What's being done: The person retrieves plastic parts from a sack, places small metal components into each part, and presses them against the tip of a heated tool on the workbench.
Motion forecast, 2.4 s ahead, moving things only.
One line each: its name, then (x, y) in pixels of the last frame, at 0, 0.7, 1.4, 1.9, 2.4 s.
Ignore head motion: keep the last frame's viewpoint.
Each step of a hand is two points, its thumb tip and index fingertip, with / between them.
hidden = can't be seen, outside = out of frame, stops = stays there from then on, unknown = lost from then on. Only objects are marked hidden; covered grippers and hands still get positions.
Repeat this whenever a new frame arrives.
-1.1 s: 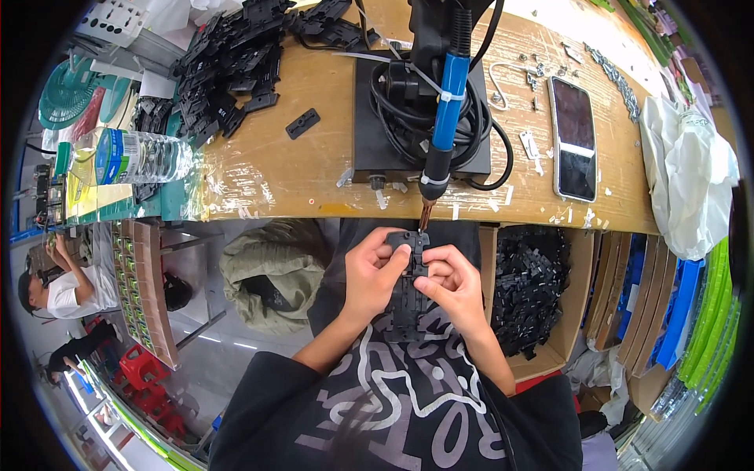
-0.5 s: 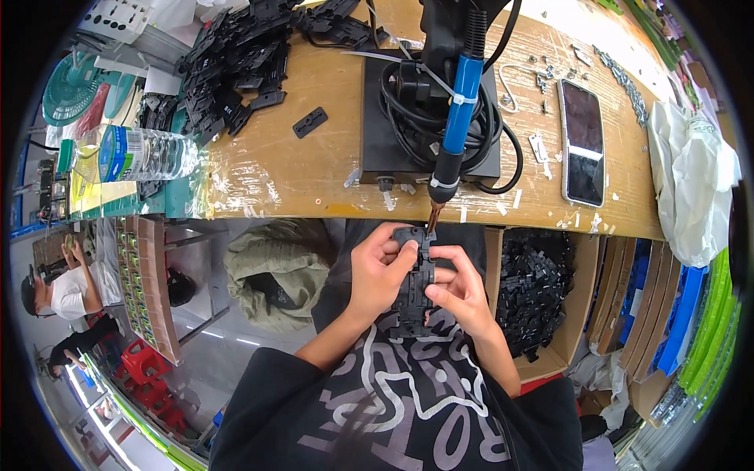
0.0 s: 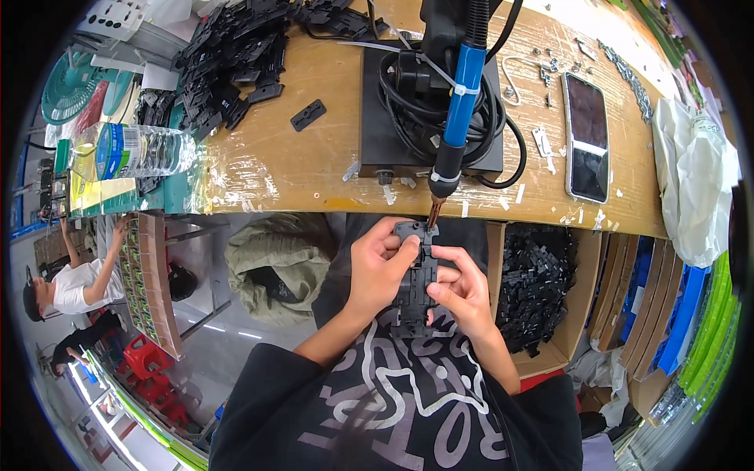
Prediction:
black plastic part: (416, 279) (414, 277) (414, 283) (435, 278) hidden
left hand: (416, 239)/(415, 224) (413, 237)/(415, 222) (414, 243)/(414, 230) (284, 151)/(272, 135) (273, 93)/(256, 73)
right hand: (433, 287)/(431, 252) (432, 286)/(428, 250) (432, 289)/(429, 255) (452, 281)/(448, 253) (537, 264)/(540, 260)

